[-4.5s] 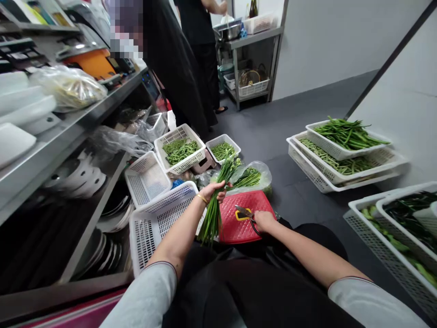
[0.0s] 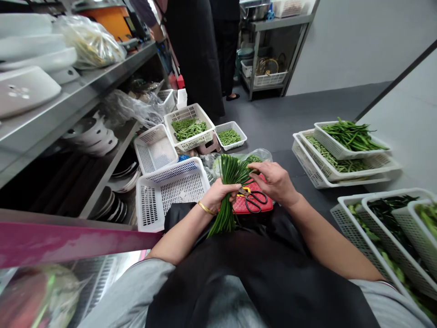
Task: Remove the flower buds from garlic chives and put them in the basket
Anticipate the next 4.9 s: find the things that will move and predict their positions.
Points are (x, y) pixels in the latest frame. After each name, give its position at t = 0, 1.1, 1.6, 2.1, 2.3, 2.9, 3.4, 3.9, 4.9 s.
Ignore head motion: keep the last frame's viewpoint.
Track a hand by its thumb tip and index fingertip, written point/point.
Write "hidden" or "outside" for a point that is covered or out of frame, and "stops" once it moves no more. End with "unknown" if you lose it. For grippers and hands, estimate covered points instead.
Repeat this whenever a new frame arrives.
bunch of garlic chives: (227, 193) (232, 195) (234, 196) (239, 211) (225, 205) (230, 206) (229, 203) stops
left hand: (244, 187)/(234, 191) (251, 193)/(241, 194) (255, 192)/(245, 194) (255, 220)/(250, 216) (250, 200)/(239, 202) (247, 192)/(246, 200) (247, 190)/(245, 196) (247, 191)/(245, 195) (246, 190)/(237, 196)
right hand: (250, 174)/(248, 169) (248, 174)/(252, 176) (257, 172)/(257, 177) (277, 205)/(286, 213) (281, 183)/(282, 192) (245, 185)/(246, 182) (256, 177)/(253, 177) (253, 181)/(255, 183) (250, 183)/(251, 184)

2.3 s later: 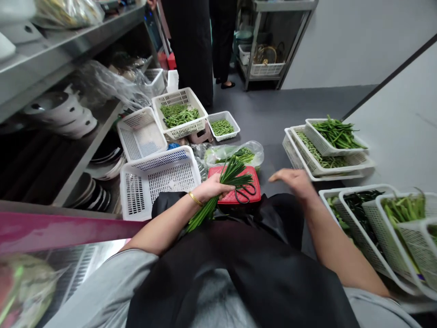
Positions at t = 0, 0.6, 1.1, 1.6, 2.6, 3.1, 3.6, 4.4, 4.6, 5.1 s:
bunch of garlic chives: (216, 193) (221, 194) (220, 191) (221, 189) (219, 188) (224, 190) stops
left hand: (241, 188)/(230, 190) (238, 181)/(237, 189) (238, 179)/(236, 184) (239, 180)/(236, 183) (237, 179)/(228, 184) (240, 180)/(237, 186) (244, 185)/(239, 192) (243, 184)/(244, 182) (243, 184)/(244, 183) (245, 188)/(244, 189)
right hand: (272, 173)/(272, 181) (237, 174)/(238, 171) (249, 166)/(246, 166) (245, 169)/(247, 171) (242, 172)/(243, 173) (247, 169)/(250, 173) (241, 172)/(247, 172) (245, 179)/(246, 179) (250, 174)/(250, 175) (243, 172)/(245, 176)

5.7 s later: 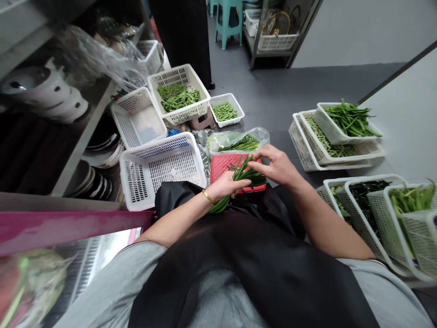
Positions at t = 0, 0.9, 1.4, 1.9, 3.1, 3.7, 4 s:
left hand: (255, 182)/(247, 186) (255, 183)/(246, 187) (250, 177)/(245, 182) (251, 179)/(245, 184) (255, 191)/(243, 192) stops
right hand: (249, 163)/(254, 165) (256, 168)/(256, 170) (255, 171)/(252, 168) (248, 171)/(249, 172) (246, 174)/(247, 175) (255, 166)/(256, 167) (253, 172)/(254, 173)

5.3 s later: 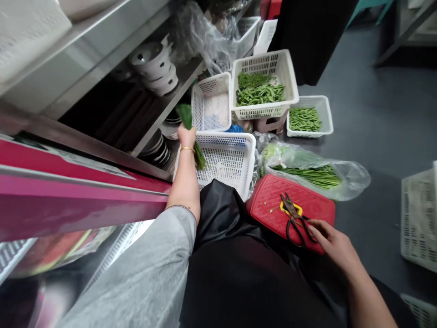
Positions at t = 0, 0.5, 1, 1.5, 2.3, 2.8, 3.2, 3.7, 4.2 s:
bunch of garlic chives: (191, 137) (205, 166) (210, 178) (217, 171) hidden hidden (253, 151) stops
bunch of garlic chives: (311, 175) (311, 175) (311, 175) (311, 175) (311, 175) (311, 175) (311, 175) (303, 179) (299, 178)
left hand: (198, 124)/(199, 128) (215, 163)/(217, 162) (221, 178)/(221, 179) (227, 168)/(229, 169) unknown
right hand: (308, 227)/(306, 224) (297, 231)/(299, 235) (294, 231)/(298, 236) (292, 227)/(296, 235) (289, 223)/(293, 233) (314, 199)/(306, 202) (319, 182)/(318, 178) (335, 188)/(332, 183) (336, 187)/(332, 184)

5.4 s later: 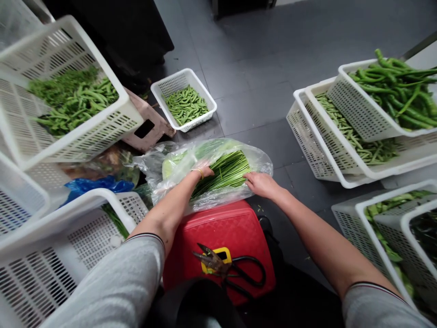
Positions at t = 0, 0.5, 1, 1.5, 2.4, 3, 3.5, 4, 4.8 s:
bunch of garlic chives: hidden (206, 173) (202, 166) (203, 168) hidden hidden hidden hidden (200, 303)
right hand: (247, 182)/(244, 179) (241, 183)/(238, 182) (216, 174)/(219, 180) (239, 153)/(241, 160) unknown

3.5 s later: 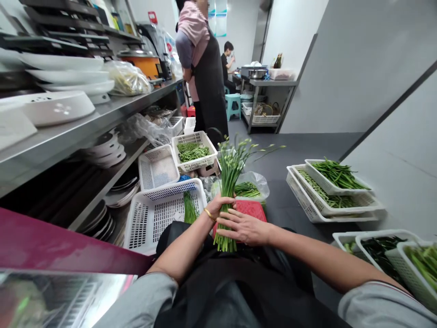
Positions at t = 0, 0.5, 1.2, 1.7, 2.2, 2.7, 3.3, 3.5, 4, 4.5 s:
bunch of garlic chives: (228, 194) (241, 173) (238, 208) (227, 187) (222, 196) (227, 190) (233, 196) (234, 193) (248, 197) (245, 199)
left hand: (236, 201)/(235, 198) (241, 195)/(236, 191) (236, 220)/(236, 218) (232, 207)/(234, 201) (227, 211)/(229, 205) (229, 217)/(231, 210) (234, 223)/(238, 217) (236, 222)/(237, 216) (242, 230)/(246, 220) (241, 224)/(252, 221)
right hand: (233, 235)/(217, 232) (237, 194)/(240, 182) (223, 214)/(227, 213) (239, 190)/(237, 181) (256, 205)/(252, 208) (245, 213)/(246, 222) (267, 173)/(257, 176) (266, 191)/(262, 185) (246, 185)/(247, 181) (239, 181)/(244, 184)

